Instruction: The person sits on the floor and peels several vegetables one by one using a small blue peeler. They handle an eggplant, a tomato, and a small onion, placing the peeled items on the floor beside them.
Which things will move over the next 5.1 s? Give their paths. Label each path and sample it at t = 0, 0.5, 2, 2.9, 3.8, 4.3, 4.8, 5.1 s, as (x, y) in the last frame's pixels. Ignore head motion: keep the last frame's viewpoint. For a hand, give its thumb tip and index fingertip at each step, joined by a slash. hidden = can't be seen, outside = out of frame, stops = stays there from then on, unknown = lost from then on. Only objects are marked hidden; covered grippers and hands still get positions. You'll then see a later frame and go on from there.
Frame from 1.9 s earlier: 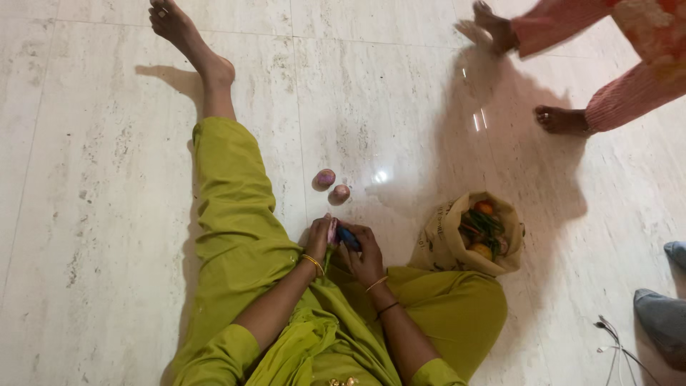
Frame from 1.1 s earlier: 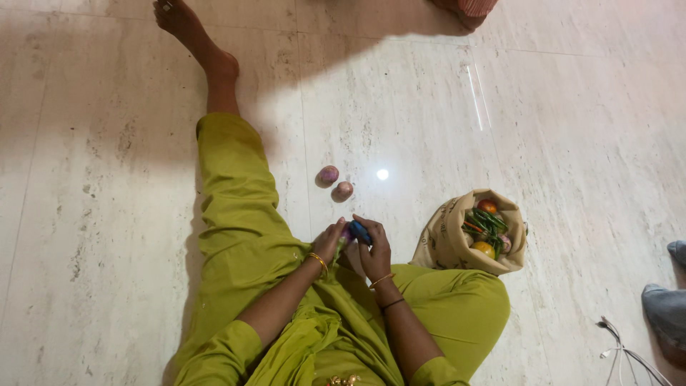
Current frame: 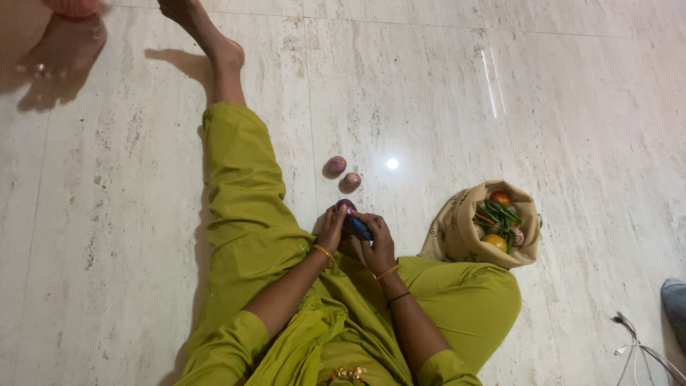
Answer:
purple eggplant: (345, 212) (346, 215) (351, 221) (342, 218) (341, 217) (352, 228) (341, 215) (348, 223)
left hand: (341, 207)/(342, 205) (343, 208)/(346, 209) (345, 207)/(357, 216) (333, 204)/(346, 209) (331, 206)/(335, 208) (348, 212)/(353, 216) (328, 206)/(337, 206) (337, 209)/(348, 215)

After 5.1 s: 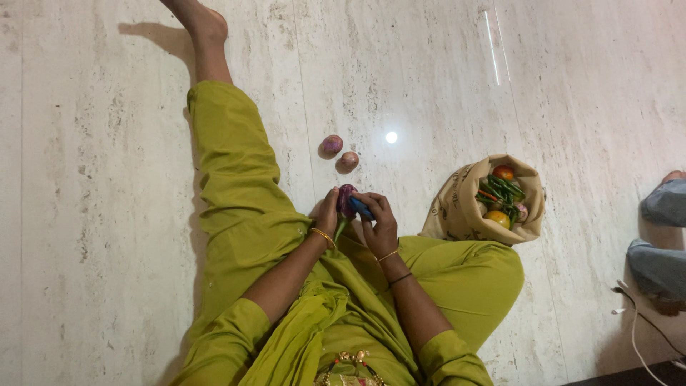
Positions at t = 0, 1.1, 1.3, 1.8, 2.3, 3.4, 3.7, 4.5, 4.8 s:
purple eggplant: (345, 203) (360, 220) (346, 208) (358, 217) (341, 200) (344, 202) (355, 212) (344, 205) (349, 209)
small blue cloth-like peeler: (361, 208) (373, 200) (363, 206) (374, 202) (353, 211) (360, 208) (374, 199) (362, 203) (369, 200)
left hand: (334, 189)/(346, 195) (358, 201)/(366, 208) (342, 191)/(346, 192) (351, 196)/(360, 204) (331, 188)/(341, 192) (335, 190)/(344, 195) (345, 198)/(355, 202) (338, 191)/(350, 196) (341, 192)/(355, 202)
right hand: (365, 216)/(356, 193) (376, 209)/(369, 186) (367, 216)/(359, 191) (374, 210)/(369, 187) (356, 221)/(347, 198) (364, 216)/(355, 193) (373, 206)/(369, 184) (365, 213)/(358, 189) (370, 208)/(364, 187)

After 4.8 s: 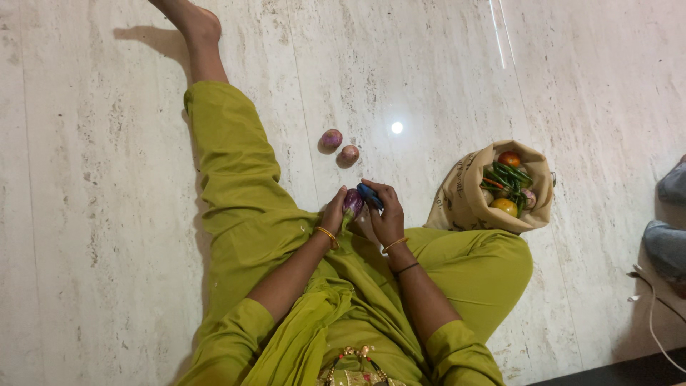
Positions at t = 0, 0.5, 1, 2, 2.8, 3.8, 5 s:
purple eggplant: (352, 204) (336, 195) (345, 200) (342, 203) (344, 205) (344, 198) (348, 194)
small blue cloth-like peeler: (370, 195) (354, 208) (362, 201) (356, 205) (360, 204) (357, 207) (364, 201)
left hand: (343, 187)/(357, 196) (323, 183)/(331, 195) (335, 186)/(349, 192) (334, 186)/(341, 191) (336, 186)/(340, 193) (335, 183)/(350, 192) (339, 182)/(352, 191)
right hand: (371, 203)/(365, 181) (358, 217)/(347, 193) (366, 211)/(357, 187) (357, 213)/(352, 192) (361, 210)/(355, 190) (358, 218)/(352, 192) (363, 208)/(358, 188)

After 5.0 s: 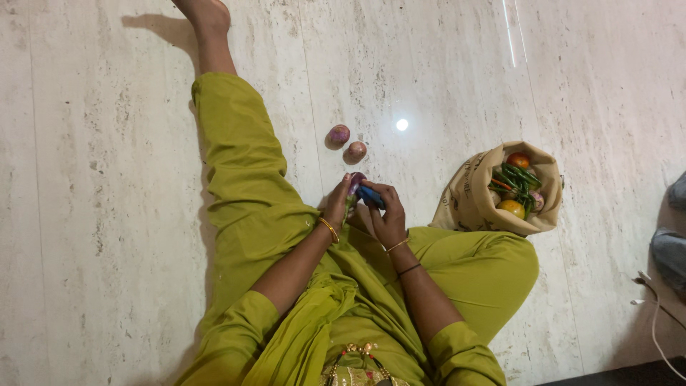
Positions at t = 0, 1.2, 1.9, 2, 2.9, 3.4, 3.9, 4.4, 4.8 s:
purple eggplant: (355, 189) (358, 195) (356, 203) (358, 204) (366, 199) (349, 193) (354, 191) (358, 185) (360, 189)
small blue cloth-like peeler: (371, 196) (380, 188) (376, 196) (381, 193) (388, 186) (375, 187) (374, 185) (378, 185) (382, 181)
left hand: (346, 176)/(359, 186) (349, 179)/(361, 189) (348, 186)/(357, 191) (351, 189)/(361, 199) (354, 190)/(371, 199) (333, 181)/(352, 181) (339, 184)/(358, 184) (347, 177)/(354, 176) (344, 184)/(358, 176)
right hand: (370, 203)/(366, 183) (382, 197)/(376, 174) (382, 205)/(372, 181) (386, 200)/(377, 179) (391, 192)/(383, 170) (381, 198)/(375, 174) (377, 194)/(368, 171) (377, 190)/(372, 172) (380, 185)/(378, 166)

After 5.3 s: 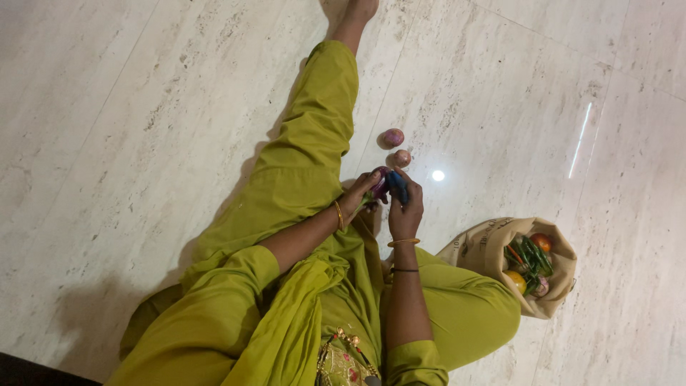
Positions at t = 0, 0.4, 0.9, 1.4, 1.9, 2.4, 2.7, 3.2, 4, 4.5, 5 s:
purple eggplant: (379, 183) (378, 183) (378, 185) (385, 192) (437, 194) (463, 209) (479, 219) stops
small blue cloth-like peeler: (398, 187) (397, 185) (401, 187) (501, 203) (593, 280) (610, 312) (616, 327) (610, 317) (582, 281) (457, 240) (372, 247)
yellow tomato: (514, 281) (514, 281) (514, 281) (514, 281) (514, 281) (514, 281) (526, 289) (473, 269) (394, 239) (392, 231) (373, 189)
left hand: (376, 174)/(383, 185) (370, 172)/(381, 182) (370, 174)/(383, 178) (394, 199)/(392, 180) (452, 211)/(450, 182) (489, 204)/(497, 179) (521, 285)/(528, 283) (521, 300)/(529, 300) (407, 246)/(399, 238) (401, 219)/(395, 226) (368, 176)/(371, 179)
right hand: (396, 191)/(399, 171) (394, 189)/(398, 171) (399, 190)/(403, 171) (493, 199)/(509, 187) (586, 274)/(613, 269) (609, 309)/(611, 303) (615, 320)/(611, 312) (610, 315)/(602, 305) (579, 279)/(580, 274) (454, 245)/(453, 234) (373, 253)/(365, 245)

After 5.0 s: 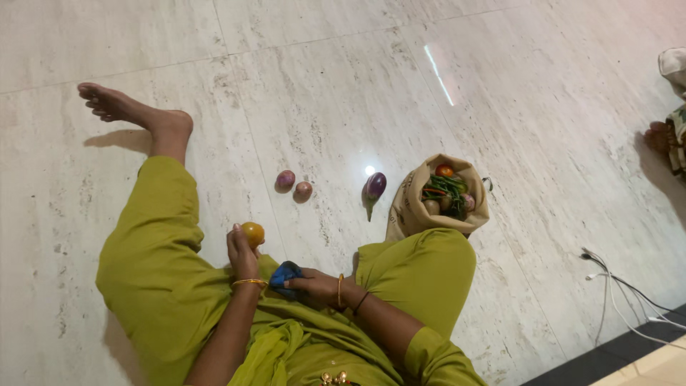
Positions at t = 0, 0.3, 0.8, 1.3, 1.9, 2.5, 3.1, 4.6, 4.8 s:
small blue cloth-like peeler: (285, 279) (280, 291) (304, 233) (308, 233) (308, 234) (308, 236) (303, 238) (294, 238) (287, 241)
yellow tomato: (252, 234) (268, 233) (293, 243) (305, 242) (308, 235) (302, 239) (300, 239) (292, 237) (290, 242)
left hand: (235, 227)/(245, 227) (253, 226)/(258, 228) (285, 230)/(290, 238) (297, 239)/(304, 238) (304, 243)/(303, 237) (296, 235)/(304, 234) (289, 234)/(298, 231) (282, 230)/(290, 233) (282, 231)/(289, 233)
right hand: (287, 283)/(281, 281) (279, 295)/(276, 297) (301, 239)/(303, 228) (308, 238)/(305, 218) (302, 241)/(303, 228) (302, 238)/(301, 227) (301, 240)/(296, 226) (296, 244)/(289, 229) (293, 247)/(285, 233)

